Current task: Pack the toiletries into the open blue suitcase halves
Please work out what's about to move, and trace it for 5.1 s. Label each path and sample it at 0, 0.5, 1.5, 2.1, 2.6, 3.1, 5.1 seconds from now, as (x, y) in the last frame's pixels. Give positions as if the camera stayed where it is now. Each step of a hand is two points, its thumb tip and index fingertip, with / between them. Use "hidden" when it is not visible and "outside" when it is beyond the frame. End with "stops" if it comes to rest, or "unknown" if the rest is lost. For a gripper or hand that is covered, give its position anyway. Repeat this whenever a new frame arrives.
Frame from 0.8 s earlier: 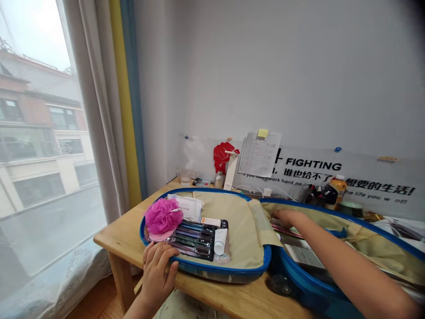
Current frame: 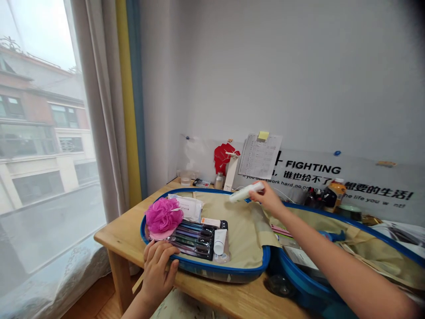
white and green bottle: (246, 192) (219, 213) stops
pink and green sachet: (284, 232) (284, 232) (285, 231) (282, 229) (263, 193) (220, 226) (218, 226)
right hand: (250, 192)/(251, 184) (231, 214)/(229, 210) (273, 229)/(274, 227) (276, 228)/(278, 227) (260, 195)/(253, 192) (235, 233)/(220, 219) unknown

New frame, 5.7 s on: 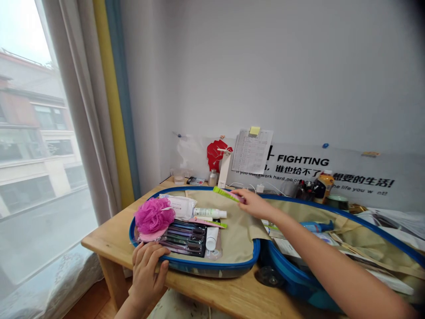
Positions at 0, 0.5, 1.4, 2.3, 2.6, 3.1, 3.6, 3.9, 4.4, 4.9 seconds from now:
pink and green sachet: (228, 195) (211, 218) stops
pink and green sachet: hidden (279, 226) (279, 226) (274, 219) (261, 188) (211, 214) (206, 214) (202, 221) (207, 222) (207, 222)
right hand: (241, 203)/(231, 193) (223, 218)/(218, 212) (265, 207)/(266, 206) (266, 208)/(267, 205) (265, 195)/(261, 194) (223, 214)/(218, 213) (223, 217)/(211, 219) (219, 226)/(210, 230) (265, 214)/(266, 213) (268, 218)/(270, 216)

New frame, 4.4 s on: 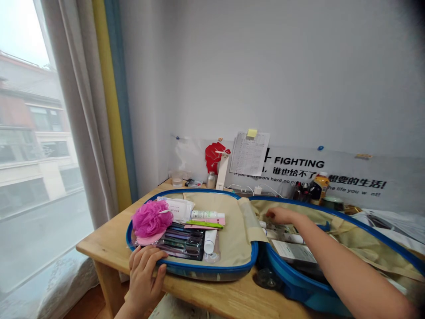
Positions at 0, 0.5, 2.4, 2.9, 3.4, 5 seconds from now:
small clear bottle: (273, 226) (270, 225) (207, 207) stops
blue spray bottle: (321, 228) (321, 228) (321, 228) (300, 215) (290, 210) (210, 199)
right hand: (263, 216)/(264, 214) (265, 220)/(268, 218) (266, 199)/(267, 198) unknown

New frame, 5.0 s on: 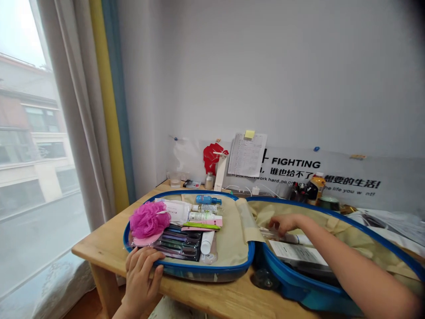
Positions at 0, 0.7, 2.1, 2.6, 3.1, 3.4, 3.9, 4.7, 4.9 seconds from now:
small gray tube with white cap: (287, 237) (273, 232) (267, 210) (227, 227) (218, 239) stops
small white tube: hidden hidden (287, 237) (287, 237) (287, 237) (287, 237) (282, 236) (228, 239) (226, 239)

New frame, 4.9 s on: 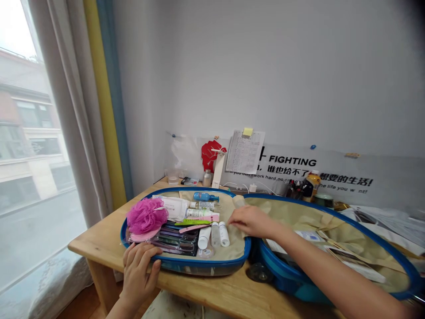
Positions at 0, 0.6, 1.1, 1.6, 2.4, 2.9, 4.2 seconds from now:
beige tube with black cap: hidden (265, 227) (266, 201) (232, 225) (232, 232) stops
right hand: (234, 221)/(229, 223) (254, 227)/(256, 223) (262, 207)/(262, 202) (244, 228)/(227, 229) (257, 224)/(261, 224) (253, 214)/(255, 210) (257, 216)/(258, 214)

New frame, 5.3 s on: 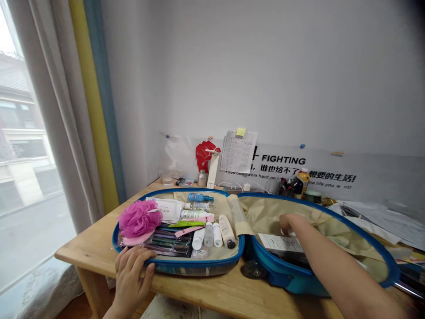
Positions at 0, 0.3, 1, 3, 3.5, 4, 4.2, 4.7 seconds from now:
white toothpaste tube: hidden hidden (293, 208) (181, 225) stops
small white wrapped packet: hidden hidden hidden (327, 249) (327, 249) (320, 249) (313, 233) (171, 208)

